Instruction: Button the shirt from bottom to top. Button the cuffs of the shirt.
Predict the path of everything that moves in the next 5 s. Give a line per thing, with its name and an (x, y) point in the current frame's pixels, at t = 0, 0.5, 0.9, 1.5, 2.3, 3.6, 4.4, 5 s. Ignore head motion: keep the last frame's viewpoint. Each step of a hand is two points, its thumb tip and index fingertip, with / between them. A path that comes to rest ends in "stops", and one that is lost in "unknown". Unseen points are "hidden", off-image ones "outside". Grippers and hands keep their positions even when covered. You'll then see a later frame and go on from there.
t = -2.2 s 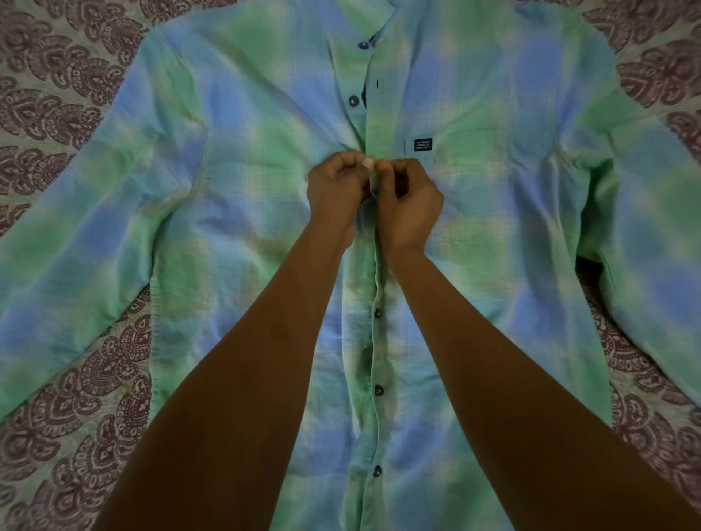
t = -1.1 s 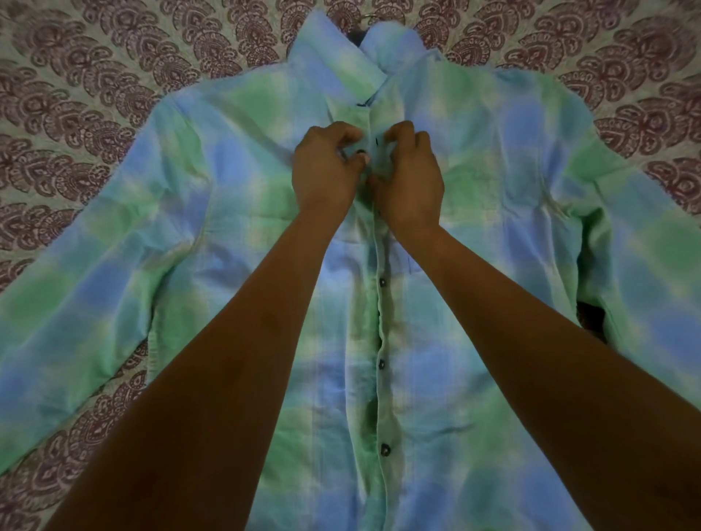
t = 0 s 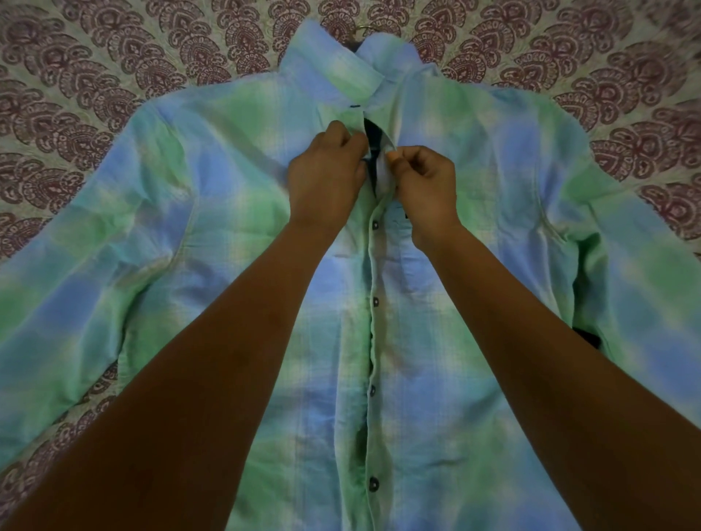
green and blue plaid shirt: (372, 353) (372, 354) (371, 356) (371, 357) (372, 358) (371, 355) (372, 354) (367, 371)
left hand: (357, 170)/(352, 163) (345, 165)/(346, 160) (362, 167)/(362, 164) (369, 166)/(369, 169) (364, 158)/(373, 156) (357, 171)/(363, 175) (348, 187)/(350, 176) (384, 432)/(371, 385)
right hand: (390, 156)/(385, 163) (391, 167)/(384, 167) (385, 173)/(380, 169) (383, 174)/(369, 166) (385, 167)/(383, 155) (373, 173)/(368, 171) (375, 178)/(368, 176) (452, 463)/(464, 403)

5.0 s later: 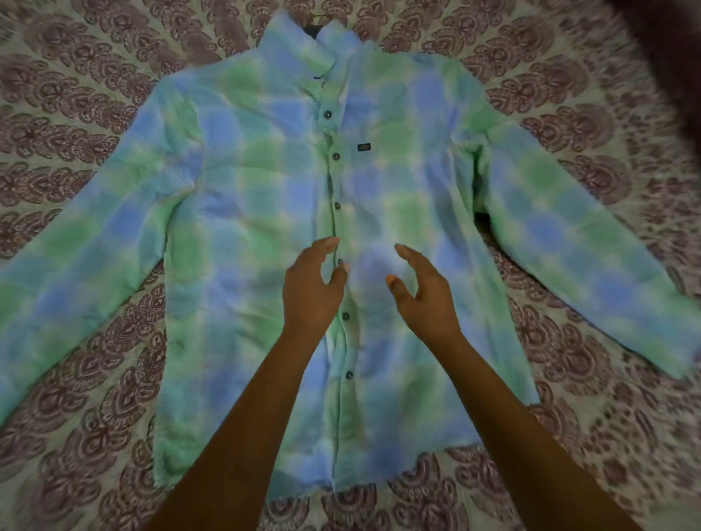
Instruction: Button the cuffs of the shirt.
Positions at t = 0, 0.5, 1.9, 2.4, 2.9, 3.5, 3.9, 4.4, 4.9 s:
green and blue plaid shirt: (337, 250) (337, 250) (377, 259) (395, 269) (404, 272) (413, 278) (428, 285) (435, 289) (444, 293)
left hand: (345, 265)/(336, 241) (466, 351)/(461, 322) (587, 301)/(579, 307) (612, 391)/(608, 364) (604, 377)/(605, 365) (608, 360)/(612, 354) (616, 359)/(642, 363) (620, 365)/(625, 361) (638, 370)/(636, 367)
right hand: (388, 277)/(396, 248) (523, 370)/(528, 338) (624, 400)/(622, 374) (628, 382)/(628, 375) (625, 373)/(611, 366) (627, 375)/(617, 364) (636, 377)/(628, 369) (641, 375)/(632, 370) (628, 373)/(625, 375)

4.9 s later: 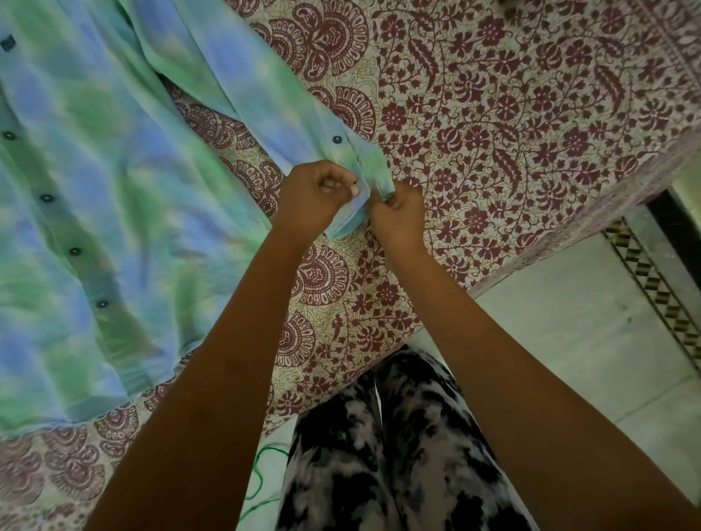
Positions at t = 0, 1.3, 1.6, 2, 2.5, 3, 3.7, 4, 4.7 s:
green and blue plaid shirt: (71, 192) (78, 190) (78, 190) (77, 190) (81, 191) (54, 190) (37, 208) stops
left hand: (352, 188)/(355, 184) (347, 184)/(352, 190) (338, 159)/(347, 167) (333, 163)/(299, 145) (369, 139)/(362, 113) (350, 168)/(341, 141) outside outside outside
right hand: (362, 193)/(359, 196) (361, 194)/(357, 186) (362, 183)/(355, 181) (383, 183)/(407, 146) (429, 141)/(435, 154) (444, 163)/(465, 148) (278, 370)/(286, 206) unknown

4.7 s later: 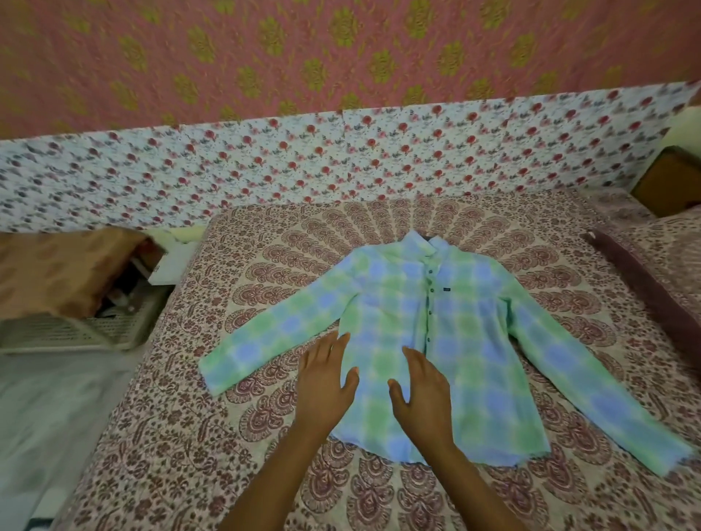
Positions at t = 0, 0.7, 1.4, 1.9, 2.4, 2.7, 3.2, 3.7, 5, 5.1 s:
green and blue plaid shirt: (427, 339) (427, 339) (400, 331) (412, 324) (414, 341) (416, 347) (414, 352) (414, 356) (413, 362) (414, 365)
left hand: (354, 365)/(346, 337) (260, 367)/(254, 355) (216, 358)/(216, 350) (246, 397)/(260, 390) (241, 397)/(239, 376) (246, 413)/(256, 408) (256, 407)/(247, 404) (259, 402)/(243, 414) (270, 395)/(269, 391) (273, 396)/(271, 392)
right hand: (391, 377)/(401, 357) (287, 372)/(294, 359) (250, 375)/(260, 362) (270, 393)/(271, 395) (262, 410)/(270, 405) (263, 417)/(287, 395) (278, 403)/(280, 405) (278, 403)/(277, 404) (281, 389)/(273, 394) (284, 388)/(276, 393)

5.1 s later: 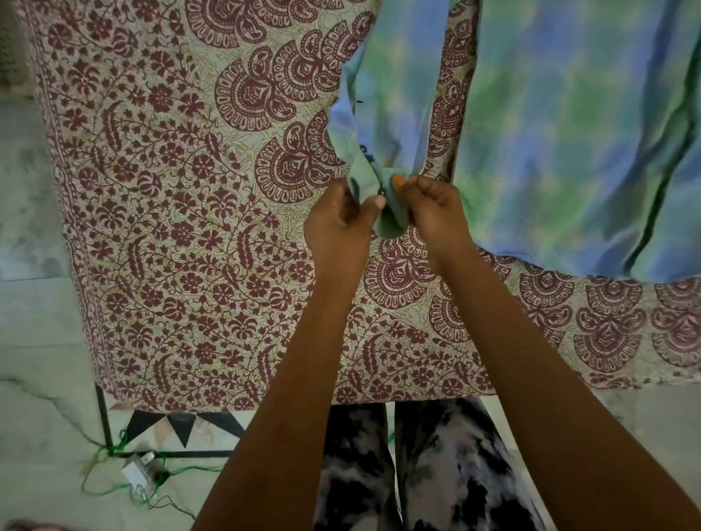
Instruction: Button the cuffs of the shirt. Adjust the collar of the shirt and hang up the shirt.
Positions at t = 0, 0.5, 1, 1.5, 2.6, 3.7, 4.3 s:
green and blue plaid shirt: (608, 99) (609, 105) (606, 110) (607, 110) (604, 108) (586, 47) outside
left hand: (379, 200)/(372, 191) (374, 199)/(366, 182) (367, 199)/(356, 196) (362, 203)/(374, 192) (355, 183)/(324, 166) (238, 181)/(235, 188) (281, 170)/(270, 148)
right hand: (393, 179)/(384, 193) (396, 179)/(393, 204) (394, 190)/(378, 190) (379, 190)/(377, 186) (388, 177)/(384, 181) (343, 153)/(332, 152) (406, 134)/(395, 130)

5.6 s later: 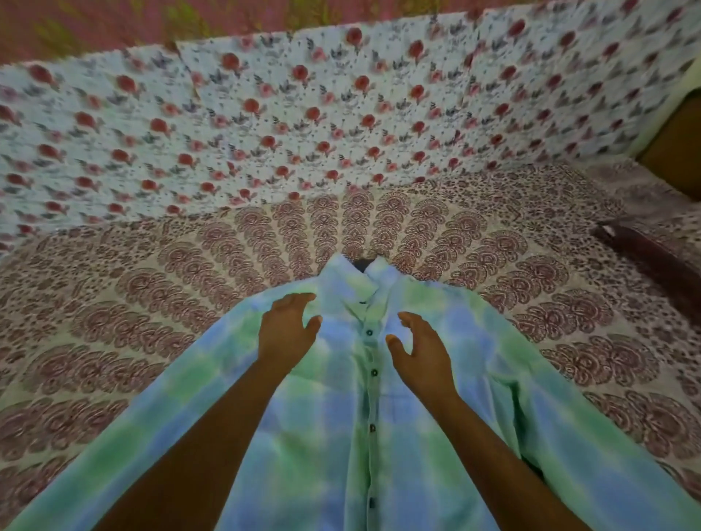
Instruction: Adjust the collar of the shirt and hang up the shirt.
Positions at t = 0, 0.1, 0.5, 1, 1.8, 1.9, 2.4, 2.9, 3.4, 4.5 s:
green and blue plaid shirt: (370, 449) (370, 449) (373, 415) (373, 412) (371, 456) (372, 461) (370, 460) (369, 464) (370, 474) outside
black hanger with gold hook: (361, 264) (361, 264) (361, 264) (358, 261) (354, 291) (355, 294) (351, 308) (350, 324) (360, 359) (369, 430)
left hand: (321, 316)/(311, 297) (325, 302)/(316, 287) (338, 284)/(323, 270) (333, 286)/(318, 282) (350, 305)/(318, 296) (333, 311)/(317, 297) (296, 313)/(303, 322) (320, 305)/(324, 324) (322, 315)/(328, 323) (291, 398)/(298, 399)
right hand: (390, 334)/(400, 311) (390, 321)/(400, 298) (390, 286)/(403, 268) (388, 291)/(401, 279) (373, 300)/(401, 301) (378, 299)/(401, 301) (374, 304)/(392, 298) (397, 313)/(389, 302) (404, 339)/(393, 333) (437, 421)/(429, 409)

